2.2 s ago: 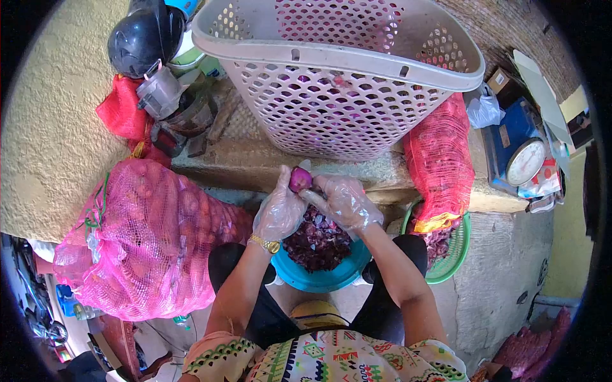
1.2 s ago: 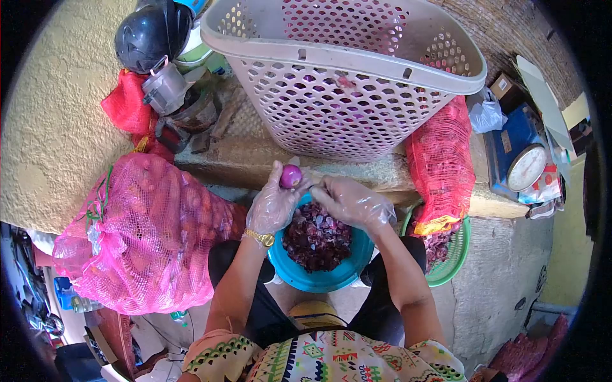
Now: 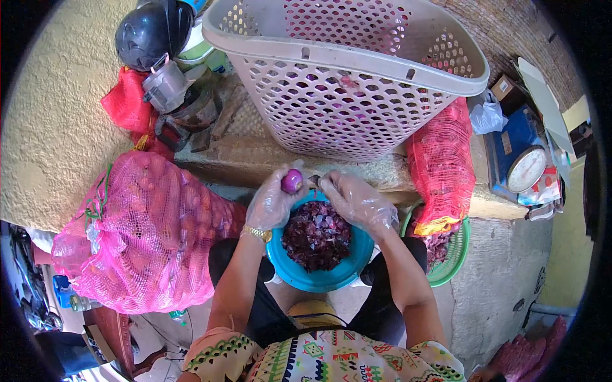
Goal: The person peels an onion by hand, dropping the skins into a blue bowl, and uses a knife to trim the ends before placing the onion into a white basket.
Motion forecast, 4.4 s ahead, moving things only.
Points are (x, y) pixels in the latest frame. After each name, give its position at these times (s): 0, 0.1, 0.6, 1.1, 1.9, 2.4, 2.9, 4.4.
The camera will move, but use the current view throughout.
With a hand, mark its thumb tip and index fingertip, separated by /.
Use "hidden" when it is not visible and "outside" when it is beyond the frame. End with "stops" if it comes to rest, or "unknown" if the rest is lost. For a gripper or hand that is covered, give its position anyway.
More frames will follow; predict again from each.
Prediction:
peeled purple onion: (292, 181) (285, 184) (288, 183) (303, 189) (308, 191) (308, 197) (302, 194) (293, 193)
small knife with red handle: (316, 180) (318, 181) (323, 201) (320, 185) (324, 189) (324, 194) (320, 194) (311, 195)
left hand: (284, 164)/(298, 165) (281, 168)/(291, 166) (283, 167)/(294, 165) (295, 172)/(310, 174) (300, 175)/(317, 180) (300, 180)/(318, 184) (295, 178)/(313, 180) (276, 174)/(291, 177)
right hand: (319, 186)/(329, 193) (320, 184)/(327, 191) (310, 225)/(328, 210) (309, 211)/(330, 190) (306, 214)/(327, 194) (307, 217)/(327, 196) (302, 210)/(320, 196) (296, 202)/(313, 200)

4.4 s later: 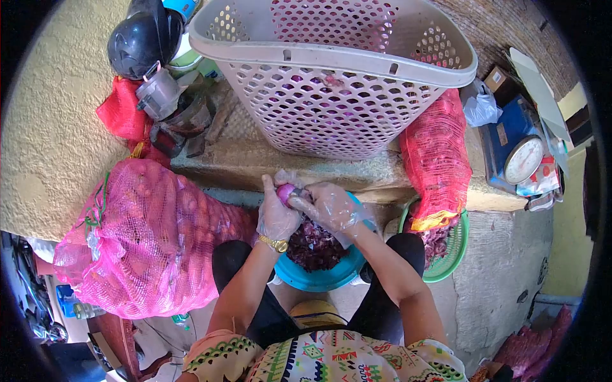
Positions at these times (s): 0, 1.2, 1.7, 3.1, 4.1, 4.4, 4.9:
peeled purple onion: (287, 194) (286, 194) (275, 188) hidden hidden hidden hidden
left hand: (269, 175)/(283, 178) (261, 172)/(285, 176) (247, 172)/(271, 168) (305, 19)/outside (315, 201)/(312, 199) stops
right hand: (290, 203)/(307, 200) (289, 201)/(306, 206) (293, 192)/(303, 216) (324, 226)/(326, 222) (440, 243)/(452, 239) (432, 241)/(441, 232) (435, 252)/(452, 237)

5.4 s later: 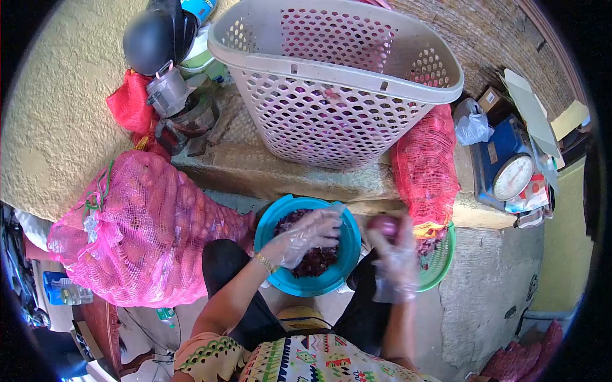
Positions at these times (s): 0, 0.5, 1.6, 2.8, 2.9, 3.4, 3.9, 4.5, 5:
unpeeled dark red onion: (384, 227) (300, 216) (306, 219) (297, 212) stops
small knife with red handle: hidden (326, 210) (336, 204) (330, 229) (329, 228) (322, 232) (314, 224) (313, 224) (313, 231)
left hand: (326, 220)/(335, 216) (301, 217)/(306, 202) (319, 236)/(307, 203) (307, 224)/(292, 192) (307, 226)/(292, 193) (306, 225)/(293, 192) (305, 224)/(293, 195) stops
right hand: (370, 233)/(387, 215) (309, 220)/(309, 210) (323, 209)/(321, 213) (332, 248)/(336, 224) (330, 247)/(334, 224) (321, 246)/(328, 223) (315, 249)/(321, 225) (308, 247)/(324, 221) (307, 252)/(321, 226)

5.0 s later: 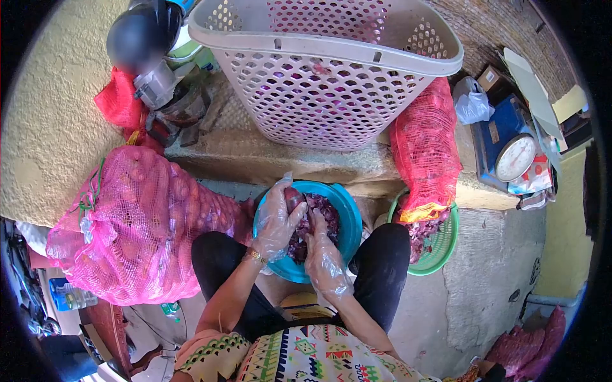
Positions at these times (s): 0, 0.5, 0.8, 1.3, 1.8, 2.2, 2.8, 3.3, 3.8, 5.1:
unpeeled dark red onion: (294, 200) (291, 197) (280, 192) (285, 201) (272, 195) (270, 190) (272, 188) (262, 180) (264, 179) (283, 185)
small knife with red handle: (311, 216) (309, 217) (316, 223) (316, 190) (321, 197) (318, 202) (318, 188) (313, 181) (306, 178) (303, 183)
left hand: (301, 205)/(287, 183) (303, 205)/(285, 182) (290, 194)/(279, 179) (280, 191)/(289, 184) (261, 182)/(277, 177) (253, 174)/(272, 176) (257, 168)/(277, 171) (244, 165)/(265, 168) (250, 161)/(265, 164) (272, 168)/(290, 170)
right hand: (306, 238)/(318, 210) (309, 237)/(321, 208) (318, 234)/(319, 218) (307, 199)/(304, 201) (313, 211)/(309, 217) (321, 209)/(311, 214) (322, 183)/(307, 186) (321, 186)/(307, 192) (318, 181)/(302, 198) (287, 203)/(308, 188)

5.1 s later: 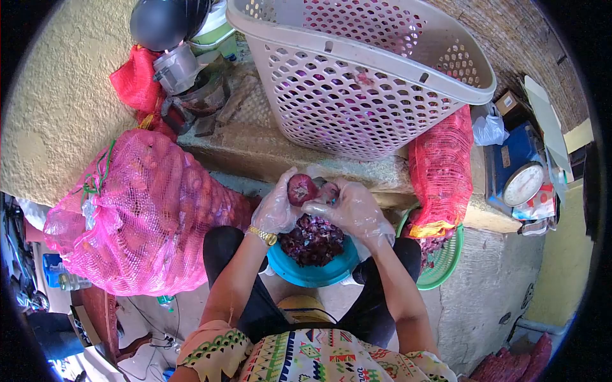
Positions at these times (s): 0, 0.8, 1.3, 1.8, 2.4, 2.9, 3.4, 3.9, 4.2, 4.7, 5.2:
unpeeled dark red onion: (302, 189) (308, 199) (307, 203) (306, 203) (302, 196) (299, 194) (308, 194) (297, 194) (304, 191) stops
small knife with red handle: (325, 190) (323, 197) (322, 200) (320, 200) (320, 198) (316, 195) (328, 194) (313, 196) (319, 191) (314, 193) (319, 193)
left hand: (293, 171)/(310, 174) (301, 183)/(315, 188) (318, 218)/(301, 188) (301, 186)/(312, 185) (292, 180)/(303, 176) (293, 178)/(303, 174) (304, 176)/(313, 174) (283, 173)/(296, 172) (322, 191)/(305, 177) (295, 184)/(293, 170) (316, 202)/(302, 178)
right hand: (308, 209)/(329, 195) (301, 221)/(328, 197) (304, 214)/(327, 201) (305, 216)/(327, 201) (301, 212)/(323, 203) (298, 213)/(323, 196) (312, 208)/(332, 196) (297, 206)/(318, 202) (304, 200)/(321, 205) (299, 199)/(314, 200) (304, 205)/(327, 193)

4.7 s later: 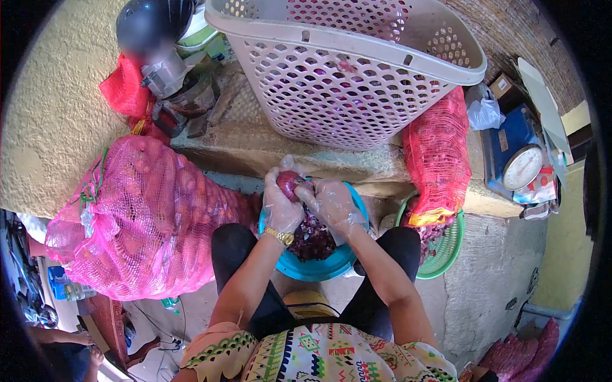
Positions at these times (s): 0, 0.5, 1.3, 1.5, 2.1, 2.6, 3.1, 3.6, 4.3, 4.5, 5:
unpeeled dark red onion: (291, 185) (295, 187) (296, 186) (293, 186) (294, 185) (288, 186) (295, 187) (293, 181) (291, 182) (293, 183) (280, 179)
small knife with red handle: (307, 186) (312, 186) (316, 184) (309, 186) (313, 181) (312, 183) (311, 185) hidden hidden hidden (326, 197)
left hand: (286, 179)/(285, 165) (309, 195)/(294, 171) (310, 199)/(291, 171) (284, 172)/(289, 170) (311, 192)/(294, 170) (283, 171)/(284, 167) (308, 195)/(293, 172) (282, 166)/(289, 162) (276, 165)/(292, 165) (278, 164)/(292, 164) (265, 160)/(279, 154)
right hand: (292, 193)/(309, 194) (297, 198)/(321, 186) (295, 203)/(319, 185) (293, 200)/(316, 190) (298, 189)/(317, 186) (292, 188)/(305, 197) (295, 199)/(317, 189) (299, 181)/(304, 200) (295, 184)/(301, 204) (301, 180)/(309, 201) (311, 199)/(335, 202)

